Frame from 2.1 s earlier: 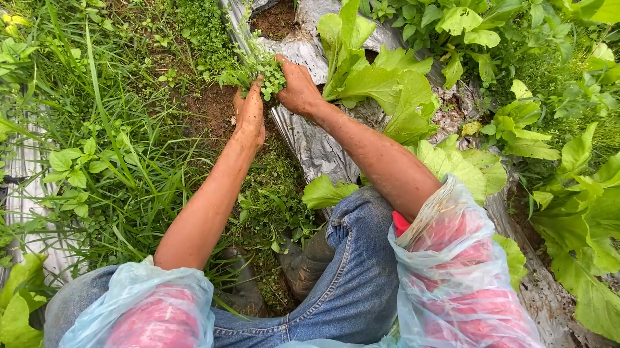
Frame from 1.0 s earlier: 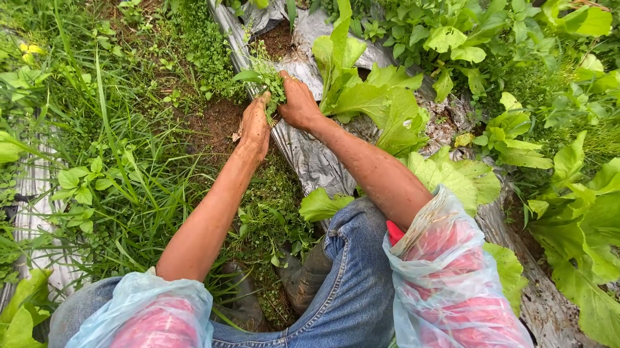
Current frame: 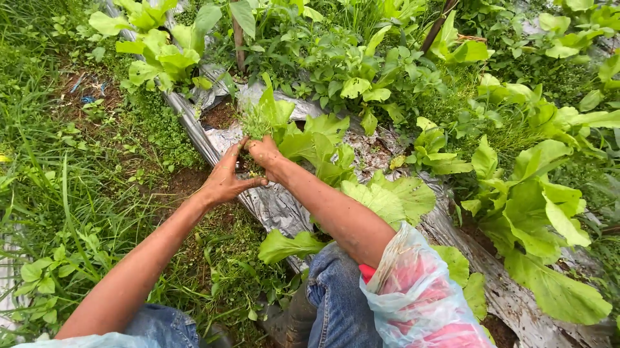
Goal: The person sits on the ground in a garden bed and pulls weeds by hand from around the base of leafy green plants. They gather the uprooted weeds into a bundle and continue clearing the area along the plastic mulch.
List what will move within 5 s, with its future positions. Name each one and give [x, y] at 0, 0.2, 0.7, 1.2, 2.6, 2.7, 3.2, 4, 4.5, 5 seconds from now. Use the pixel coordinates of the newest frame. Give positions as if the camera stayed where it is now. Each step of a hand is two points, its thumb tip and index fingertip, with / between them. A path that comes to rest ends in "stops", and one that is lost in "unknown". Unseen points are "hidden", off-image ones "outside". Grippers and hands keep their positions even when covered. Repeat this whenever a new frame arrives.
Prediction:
bunch of green weeds: [257, 128] [258, 126] [224, 148] [215, 142] [216, 144] [216, 144] [214, 136] [212, 133] stops
left hand: [269, 182]/[247, 138] [255, 165]/[252, 134] [233, 171]/[218, 156] [224, 159]/[210, 161] [223, 157]/[207, 157] [224, 156]/[208, 160] [215, 146]/[207, 155] [215, 141]/[199, 140] [199, 134]/[183, 143] [207, 141]/[195, 154]
right hand: [246, 145]/[254, 146] [252, 137]/[259, 141] [229, 166]/[235, 149] [228, 163]/[232, 145] [229, 162]/[234, 143] [233, 158]/[236, 139] [228, 147]/[233, 136] [230, 147]/[226, 132] [229, 141]/[232, 132] [218, 158]/[228, 137]

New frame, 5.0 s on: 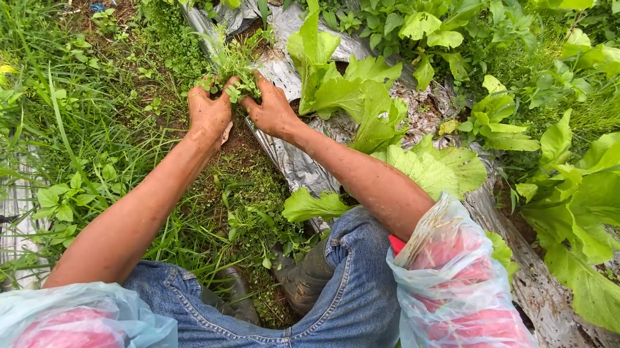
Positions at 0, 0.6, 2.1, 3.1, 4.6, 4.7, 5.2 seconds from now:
bunch of green weeds: [232, 66] [223, 70] [231, 91] [231, 97] [239, 93] [235, 93] [231, 93]
left hand: [230, 76]/[216, 91] [223, 78]/[199, 72] [225, 108]/[222, 98] [231, 113]/[231, 110] [250, 97]/[235, 92] [240, 97]/[228, 95] [246, 94]/[227, 95]
right hand: [243, 101]/[256, 74] [225, 99]/[259, 66] [250, 119]/[240, 95] [250, 121]/[246, 97] [257, 132]/[257, 124] [252, 129]/[254, 114] [254, 123]/[249, 105]

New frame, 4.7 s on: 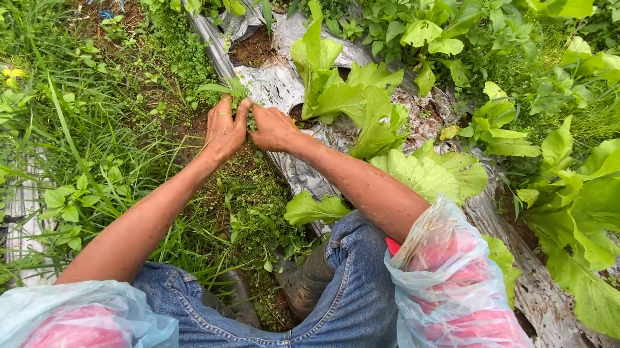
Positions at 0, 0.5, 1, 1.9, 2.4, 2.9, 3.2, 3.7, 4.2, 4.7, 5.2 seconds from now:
bunch of green weeds: [238, 97] [234, 96] [237, 101] [239, 94] [237, 100] [245, 95] [251, 97] [245, 107] [241, 116] [243, 103] [242, 108]
left hand: [243, 101]/[231, 99] [249, 98]/[231, 99] [241, 99]/[238, 116] [234, 80]/[230, 106] [250, 93]/[248, 112] [235, 89]/[237, 97] [254, 101]/[236, 89] [251, 116]/[254, 115] [237, 129]/[240, 119] [240, 108]/[244, 119] [253, 104]/[252, 110]
right hand: [254, 132]/[256, 117] [256, 127]/[252, 109] [248, 102]/[246, 108] [241, 93]/[237, 100] [242, 104]/[240, 114] [263, 75]/[257, 90] [265, 76]/[262, 88] [257, 111]/[242, 96] [263, 128]/[245, 116] [264, 112]/[256, 104] [249, 125]/[228, 91]

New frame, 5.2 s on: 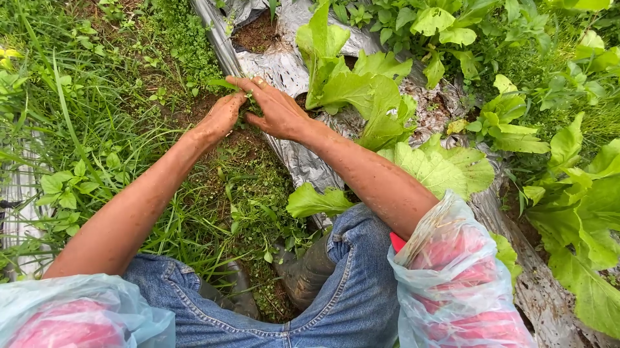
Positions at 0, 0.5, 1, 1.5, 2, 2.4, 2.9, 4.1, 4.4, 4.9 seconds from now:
bunch of green weeds: [244, 97] [251, 92] [249, 91] [245, 94] [246, 80] [258, 77] [274, 68] [258, 71] [252, 81] [261, 82]
left hand: [256, 93]/[254, 99] [250, 94]/[245, 90] [254, 96]/[242, 86] [241, 101]/[251, 101] [238, 65]/[245, 90] [248, 75]/[254, 88] [264, 66]/[273, 87] [237, 63]/[249, 72] [244, 82]/[251, 88] [254, 84]/[261, 99]
right hand: [251, 115]/[230, 78] [258, 99]/[251, 83] [264, 99]/[252, 86] [257, 111]/[245, 89] [250, 82]/[246, 91] [257, 87]/[250, 60] [276, 78]/[274, 65] [273, 53]/[266, 66] [257, 89]/[242, 64] [270, 91]/[267, 70]

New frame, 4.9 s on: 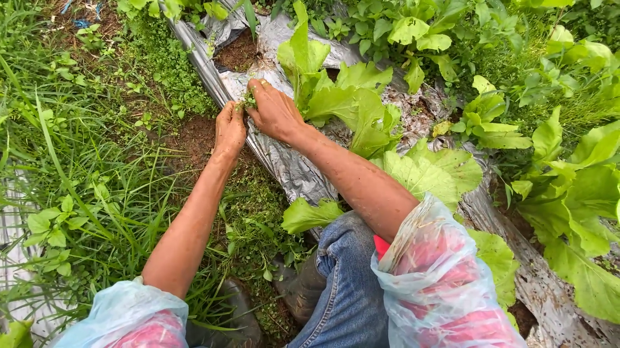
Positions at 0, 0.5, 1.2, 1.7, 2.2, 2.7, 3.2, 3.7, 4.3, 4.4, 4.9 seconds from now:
bunch of green weeds: [245, 102] [239, 108] [252, 93] [257, 103] [241, 106] [230, 112] [238, 95] [238, 99] [231, 105] [232, 104] [237, 103]
left hand: [238, 104]/[246, 118] [230, 108]/[234, 103] [247, 106]/[252, 105] [260, 112]/[260, 101] [246, 114]/[239, 107] [240, 111]/[238, 102] [238, 97]/[235, 94] [249, 106]/[219, 98] [239, 106]/[213, 104] [237, 107]/[213, 103] [243, 106]/[217, 104]
right hand: [255, 111]/[250, 90] [249, 112]/[239, 102] [255, 93]/[253, 88] [264, 91]/[268, 89] [253, 105]/[251, 93] [250, 123]/[234, 98] [247, 89]/[250, 86] [259, 96]/[246, 82] [248, 109]/[247, 98] [240, 107]/[251, 98] [246, 105]/[246, 85]

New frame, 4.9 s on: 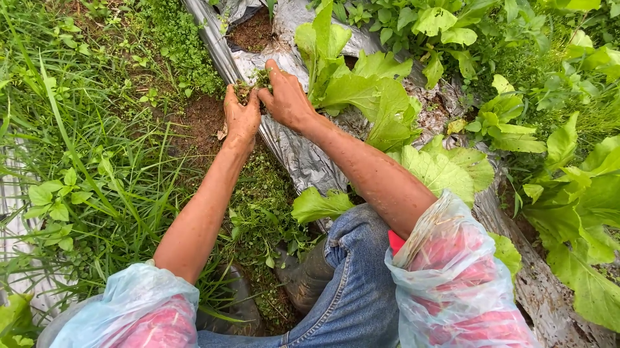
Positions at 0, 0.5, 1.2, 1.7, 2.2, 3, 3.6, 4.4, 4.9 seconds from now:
left hand: [256, 89]/[229, 85] [262, 86]/[237, 79] [249, 85]/[229, 90] [249, 89]/[235, 87] [255, 88]/[242, 90] [254, 86]/[240, 88] [249, 81]/[242, 83] [241, 90]/[235, 89] [250, 86]/[256, 98]
right hand: [262, 88]/[263, 67] [275, 72]/[291, 50] [262, 86]/[267, 69] [263, 100]/[255, 86] [266, 94]/[259, 79] [263, 91]/[258, 85] [260, 76]/[254, 77] [263, 115]/[250, 85] [264, 107]/[261, 93]

